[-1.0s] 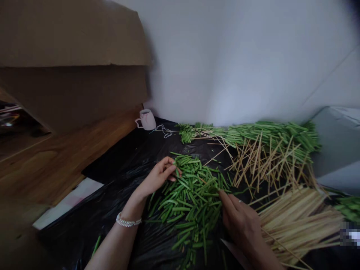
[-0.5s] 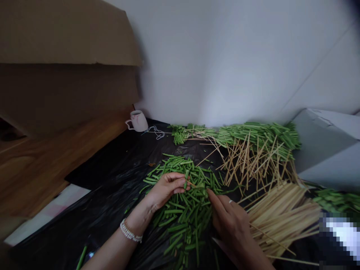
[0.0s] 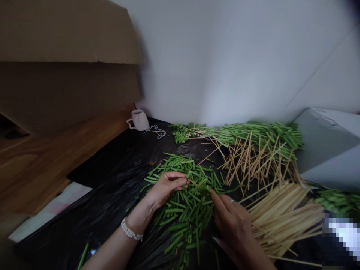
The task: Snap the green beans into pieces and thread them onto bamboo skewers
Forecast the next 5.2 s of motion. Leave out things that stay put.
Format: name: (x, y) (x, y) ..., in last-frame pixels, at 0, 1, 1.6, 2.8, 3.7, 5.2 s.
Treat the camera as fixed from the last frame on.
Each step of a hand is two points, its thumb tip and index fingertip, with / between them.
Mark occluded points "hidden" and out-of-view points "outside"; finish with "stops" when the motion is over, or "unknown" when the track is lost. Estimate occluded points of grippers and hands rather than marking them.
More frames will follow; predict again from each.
bamboo skewer with green bean pieces: (201, 186) (200, 188) (201, 188) (201, 175) (207, 175) (196, 181)
left hand: (188, 180)/(187, 178) (189, 183)/(189, 181) (192, 186)/(191, 186) (189, 176)/(186, 170) (203, 202)/(204, 200) (177, 168)/(178, 166)
right hand: (221, 203)/(210, 192) (222, 207)/(209, 195) (221, 207)/(208, 196) (228, 197)/(219, 186) (229, 194)/(222, 184) (225, 201)/(214, 190)

